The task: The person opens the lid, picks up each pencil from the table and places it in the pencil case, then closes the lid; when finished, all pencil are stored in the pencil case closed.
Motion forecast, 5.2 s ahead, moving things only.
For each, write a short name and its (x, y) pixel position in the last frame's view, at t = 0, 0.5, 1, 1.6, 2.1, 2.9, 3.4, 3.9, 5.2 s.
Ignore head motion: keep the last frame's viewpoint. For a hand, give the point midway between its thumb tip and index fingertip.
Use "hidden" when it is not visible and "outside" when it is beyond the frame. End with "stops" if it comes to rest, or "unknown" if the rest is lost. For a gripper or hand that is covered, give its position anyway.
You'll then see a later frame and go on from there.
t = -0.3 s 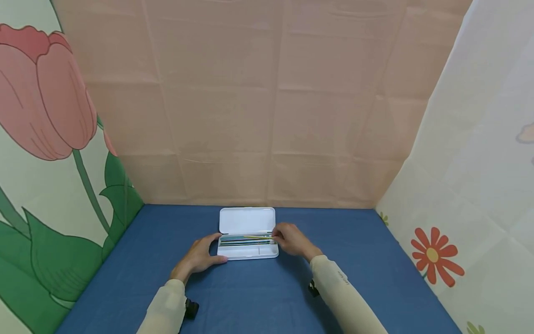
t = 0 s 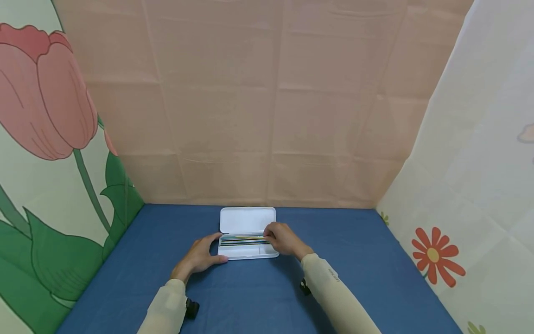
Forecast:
right hand: (261, 238) (252, 238) (246, 239) (247, 240) (247, 239) (247, 239) (260, 225) (272, 215) (270, 211)

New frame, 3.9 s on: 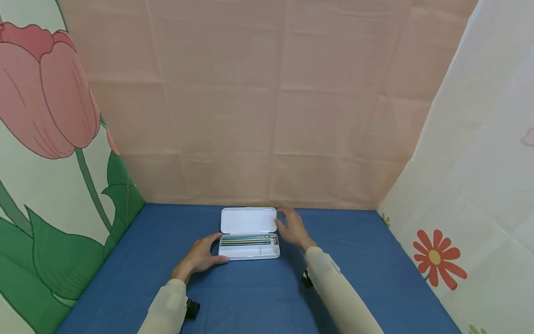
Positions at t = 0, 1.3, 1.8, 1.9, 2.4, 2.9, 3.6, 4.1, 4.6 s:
right hand: (273, 216) (271, 212) (267, 222) (266, 225) (264, 234) (263, 238) (261, 241) stops

